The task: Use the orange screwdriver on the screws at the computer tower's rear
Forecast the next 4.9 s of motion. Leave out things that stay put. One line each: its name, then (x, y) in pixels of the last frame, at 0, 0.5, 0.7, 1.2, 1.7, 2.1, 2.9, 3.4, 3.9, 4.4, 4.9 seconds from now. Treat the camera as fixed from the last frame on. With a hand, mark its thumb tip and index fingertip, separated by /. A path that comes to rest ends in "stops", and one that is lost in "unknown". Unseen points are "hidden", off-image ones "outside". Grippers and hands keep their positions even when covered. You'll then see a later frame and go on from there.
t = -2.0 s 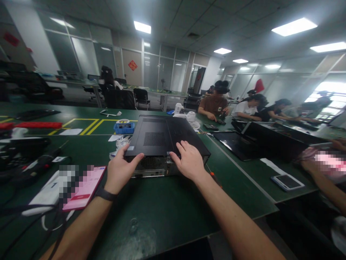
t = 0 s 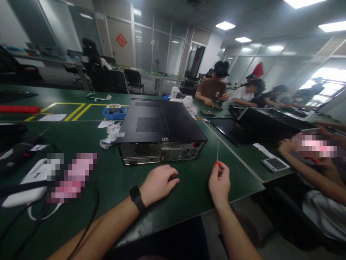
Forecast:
orange-handled screwdriver: (218, 165) (215, 166) (217, 165) (193, 175) (177, 176) (173, 177) (173, 178) (173, 178) (171, 177) stops
small metal screw: hidden hidden hidden hidden hidden (160, 156) (157, 149) (158, 150) (161, 149) (163, 147) (162, 147)
left hand: (178, 180)/(178, 178) (183, 185)/(183, 190) (181, 176)/(180, 178) (172, 161)/(169, 163) (165, 153)/(164, 155) (161, 152)/(160, 152) (157, 149)/(157, 149) (159, 151)/(159, 149) (161, 149)/(162, 151) (163, 146)/(164, 148) (162, 145)/(163, 147)
right hand: (216, 164)/(217, 163) (214, 165)/(214, 164) (215, 165)/(216, 163) (189, 180)/(191, 171) (176, 179)/(175, 173) (174, 181)/(170, 176) (174, 181)/(171, 179) (174, 180)/(171, 179) (171, 180)/(169, 179) (167, 178)/(166, 180) (168, 177)/(166, 180)

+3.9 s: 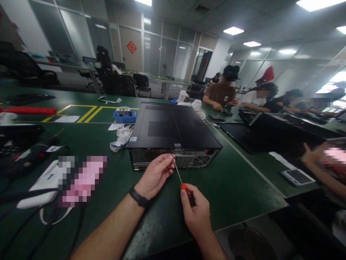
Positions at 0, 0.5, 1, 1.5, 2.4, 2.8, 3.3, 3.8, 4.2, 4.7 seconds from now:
orange-handled screwdriver: (183, 187) (181, 186) (181, 186) (181, 187) (180, 184) (185, 185) (187, 183) stops
left hand: (174, 157)/(174, 158) (177, 153)/(175, 155) (176, 152)/(175, 154) (174, 151)/(174, 155) (175, 149)/(175, 153) (169, 151)/(168, 155) (143, 136)/(141, 133) (145, 139)/(136, 130) (145, 139)/(137, 132) (144, 139)/(137, 133)
right hand: (183, 190)/(181, 189) (180, 188)/(177, 190) (180, 187)/(177, 190) (180, 189)/(177, 191) (179, 185)/(176, 189) (186, 191)/(187, 185) (190, 190)/(187, 182) (189, 190)/(186, 182) (191, 193)/(190, 187) (192, 194)/(196, 188)

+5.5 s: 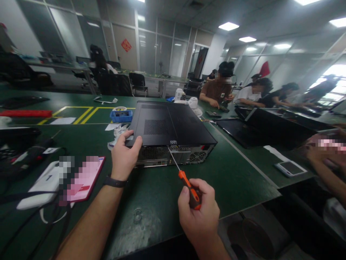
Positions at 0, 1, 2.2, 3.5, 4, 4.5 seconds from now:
orange-handled screwdriver: (182, 175) (183, 175) (182, 175) (219, 133) (220, 133) (225, 136)
right hand: (187, 186)/(190, 179) (188, 185)/(189, 179) (187, 187)/(188, 181) (219, 137)/(217, 139) (220, 138)/(217, 140) (225, 141)/(221, 144)

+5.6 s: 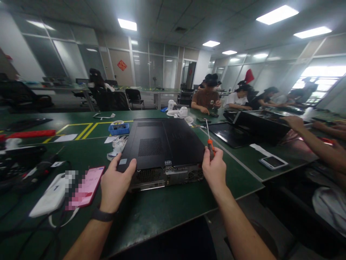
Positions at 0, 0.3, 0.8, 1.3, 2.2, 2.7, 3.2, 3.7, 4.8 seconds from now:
orange-handled screwdriver: (210, 142) (209, 144) (209, 145) (208, 144) (212, 144) (205, 141) (200, 136) (196, 128) (180, 154)
black computer tower: (163, 151) (163, 151) (163, 152) (163, 151) (164, 152) (163, 150) (165, 146) (165, 138) (163, 132)
left hand: (133, 159)/(121, 154) (133, 162)/(125, 154) (132, 161)/(125, 154) (134, 160)/(124, 154) (139, 164)/(129, 153) (144, 165)/(132, 151) (147, 157)/(136, 146) (150, 146)/(140, 138) (159, 143)/(158, 138)
right hand: (207, 149)/(210, 149) (206, 152)/(209, 151) (207, 154)/(209, 152) (205, 152)/(208, 151) (210, 152)/(212, 150) (202, 150)/(203, 148) (198, 142)/(200, 141) (194, 134)/(195, 132) (182, 163)/(183, 160)

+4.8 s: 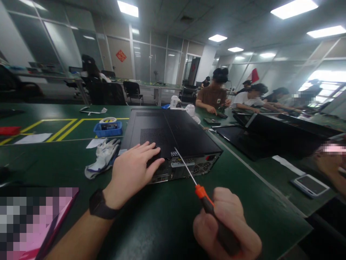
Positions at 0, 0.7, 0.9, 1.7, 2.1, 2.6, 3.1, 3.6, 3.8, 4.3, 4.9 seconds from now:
orange-handled screwdriver: (201, 193) (194, 194) (191, 195) (187, 197) stops
right hand: (204, 210)/(211, 213) (202, 209)/(203, 210) (199, 210)/(198, 211) (195, 221)/(189, 207) (199, 225)/(194, 212) (200, 222)/(195, 214) (205, 227)/(196, 218) (202, 223)/(196, 214) (203, 222)/(196, 213) (203, 221)/(195, 216) (198, 227)/(192, 212)

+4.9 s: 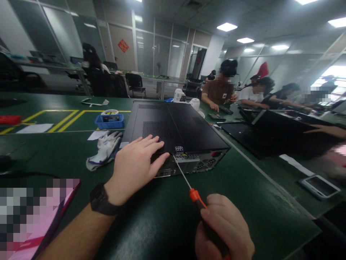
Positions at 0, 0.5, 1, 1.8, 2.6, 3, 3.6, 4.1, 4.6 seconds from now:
right hand: (206, 230)/(199, 213) (209, 232)/(202, 211) (211, 234)/(203, 213) (205, 233)/(198, 208) (208, 226)/(202, 212) (206, 235)/(201, 209) (211, 229)/(204, 211) (207, 231)/(202, 215) (209, 248)/(199, 217)

